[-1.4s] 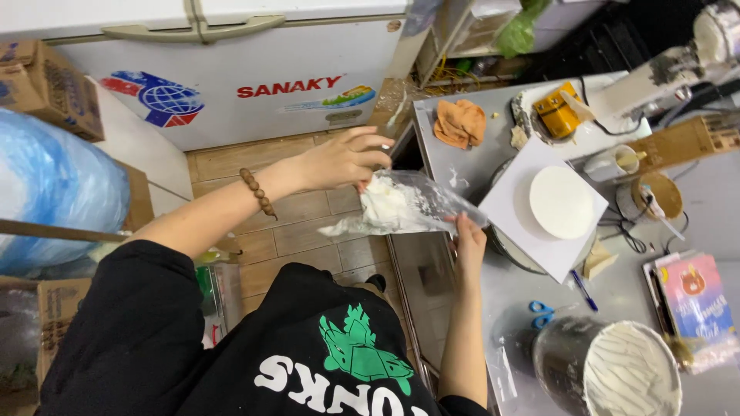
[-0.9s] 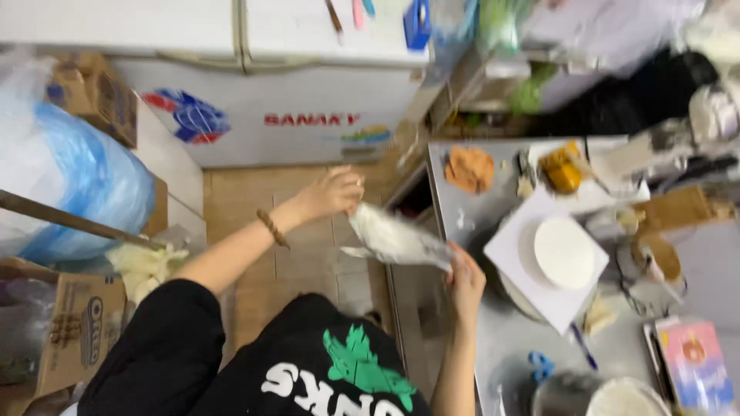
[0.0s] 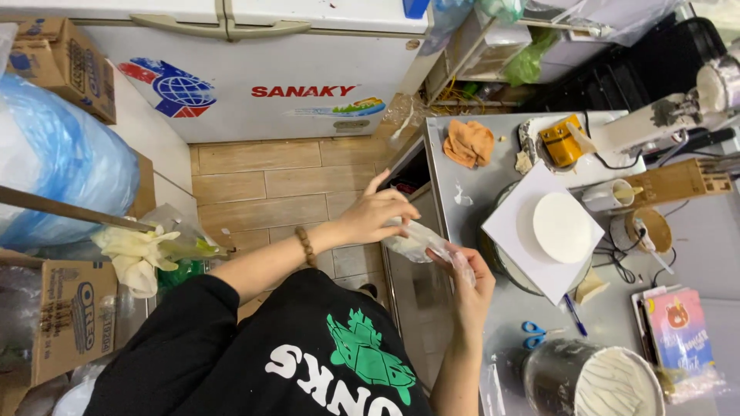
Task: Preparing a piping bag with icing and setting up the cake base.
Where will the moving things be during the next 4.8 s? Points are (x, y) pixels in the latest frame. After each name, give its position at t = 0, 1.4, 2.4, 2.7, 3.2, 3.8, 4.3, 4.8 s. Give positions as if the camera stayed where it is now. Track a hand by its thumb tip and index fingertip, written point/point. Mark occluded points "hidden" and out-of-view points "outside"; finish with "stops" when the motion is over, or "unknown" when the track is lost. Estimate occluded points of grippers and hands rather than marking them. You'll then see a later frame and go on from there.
piping bag of white icing: (416, 243) (432, 180) (516, 130) (518, 147) (509, 139) (526, 121) (548, 142) (555, 155)
orange cloth: (468, 142) (468, 142) (468, 142) (464, 134) (469, 131) (455, 135) stops
left hand: (404, 232)/(406, 222) (460, 147)/(482, 112) (532, 51)/(548, 56) (466, 115)/(470, 125) (468, 119)/(497, 100) (509, 108)/(553, 80) (531, 167)/(568, 104) (541, 177)/(575, 129)
right hand: (459, 255)/(450, 248) (450, 171)/(444, 166) (549, 126)/(530, 130) (557, 149)/(535, 150) (546, 142)/(528, 141) (606, 136)/(569, 141) (619, 158)/(570, 167) (641, 186)/(574, 183)

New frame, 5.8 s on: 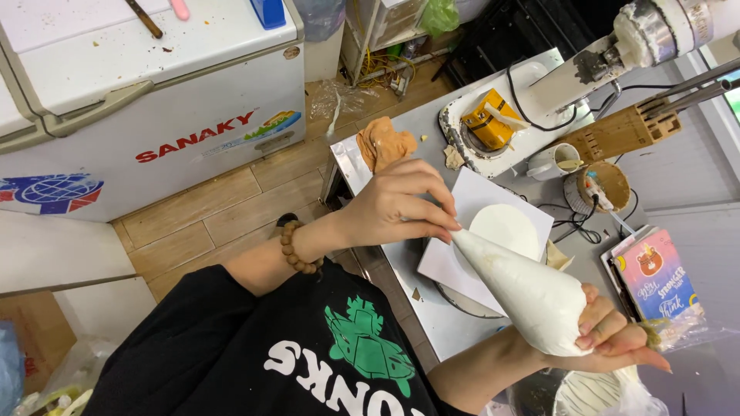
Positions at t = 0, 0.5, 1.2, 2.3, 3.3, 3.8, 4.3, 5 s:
piping bag of white icing: (534, 300) (523, 289) (483, 272) (456, 283) (461, 325) (428, 313) (422, 386) (511, 294)
left hand: (446, 245)/(456, 229) (460, 233)/(450, 226) (452, 322)/(492, 273) (425, 323)/(461, 275) (373, 314)/(381, 277) (406, 329)/(441, 277) (403, 408)/(444, 373) (484, 317)/(486, 287)
right hand: (666, 366)/(597, 345) (640, 363)/(577, 340) (518, 297)/(521, 250) (488, 291)/(483, 243) (601, 353)/(545, 353) (490, 330)/(457, 333) (448, 388)/(451, 388) outside

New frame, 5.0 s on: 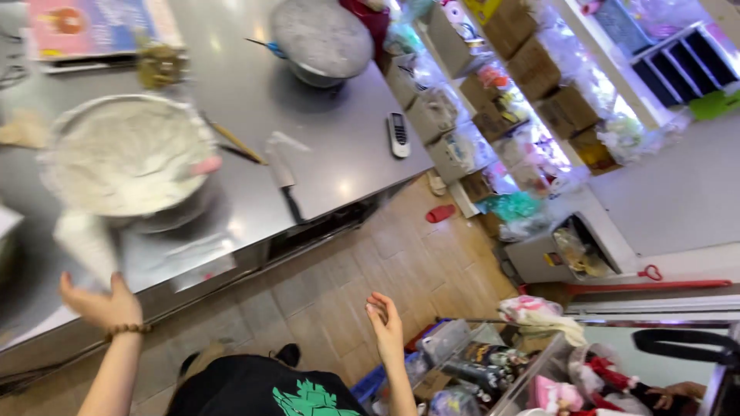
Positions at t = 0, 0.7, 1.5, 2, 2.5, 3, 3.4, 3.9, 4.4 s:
spool of dark green ribbon: hidden hidden hidden hidden (475, 95) (489, 32) outside outside outside
wide roll of clear cake collar film: hidden hidden hidden hidden hidden hidden outside outside (465, 16)
left hand: (122, 277)/(72, 274) (410, 123)/(406, 99) (428, 11)/outside (414, 18)/(409, 2) outside outside outside (488, 8)/(493, 0) (465, 25)/(466, 17)
right hand: (368, 309)/(372, 295) (472, 190)/(475, 183) (457, 75)/(458, 74) (472, 97)/(471, 107) (478, 113)/(480, 118) (479, 72)/(484, 59) (483, 15)/(490, 3) outside (466, 16)/(472, 13)

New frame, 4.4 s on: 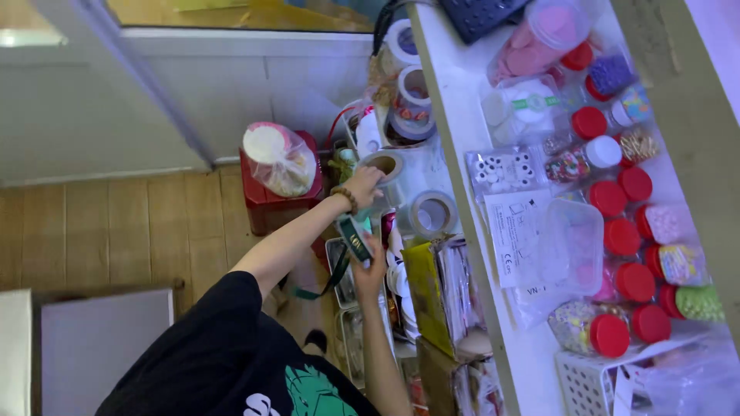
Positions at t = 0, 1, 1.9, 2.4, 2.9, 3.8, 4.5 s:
spool of dark green ribbon: (355, 240) (228, 410) outside outside outside outside outside
wide roll of clear cake collar film: (383, 176) outside outside outside outside outside outside
left hand: (381, 195)/(385, 178) outside outside outside outside outside outside
right hand: (354, 254)/(368, 241) (255, 376)/(254, 360) outside outside outside outside outside

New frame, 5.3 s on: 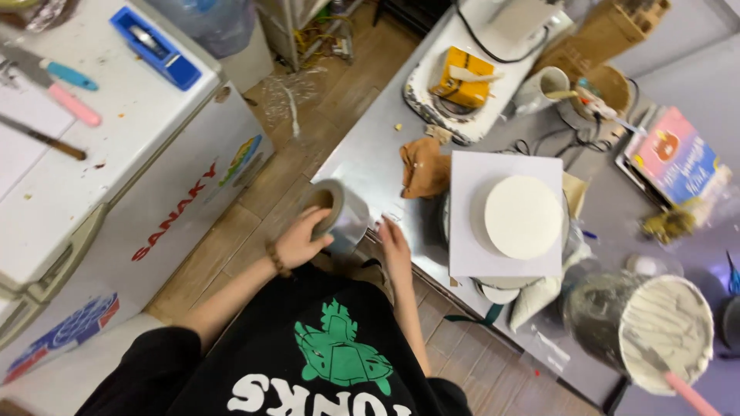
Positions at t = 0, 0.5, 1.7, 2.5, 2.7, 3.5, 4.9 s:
wide roll of clear cake collar film: (335, 215) (367, 197) (373, 205) (389, 200) (386, 198) (364, 183) (364, 183)
left hand: (329, 240)/(328, 214) (340, 201)/(358, 204) (361, 193)/(376, 157) (375, 201)/(402, 195) (378, 235)/(389, 208) (443, 286)/(462, 263) (451, 295)/(454, 280)
right hand: (383, 228)/(384, 217) (411, 310)/(417, 296) (428, 232)/(442, 208) (403, 312)/(392, 285) (390, 310)/(383, 292) (481, 349)/(476, 340) (511, 323)/(519, 316)

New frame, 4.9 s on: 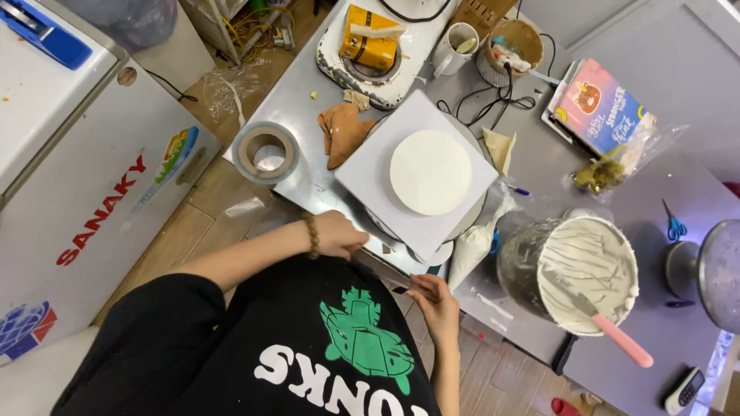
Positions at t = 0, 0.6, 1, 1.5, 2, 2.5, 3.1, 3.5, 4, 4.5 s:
left hand: (349, 260)/(352, 244) (367, 223)/(382, 212) (367, 213)/(384, 202) (376, 214)/(389, 201) (384, 201)/(387, 174) (372, 198)/(384, 167) (372, 183)/(384, 156) (381, 182)/(392, 162) (363, 170)/(376, 148) (359, 165)/(373, 147)
right hand: (413, 284)/(420, 277) (440, 233)/(445, 232) (443, 229)/(448, 229) (447, 236)/(461, 234) (425, 242)/(470, 229) (452, 226)/(490, 214) (464, 220)/(485, 211) (429, 222)/(458, 217) (473, 211)/(499, 204) (438, 227)/(470, 212)

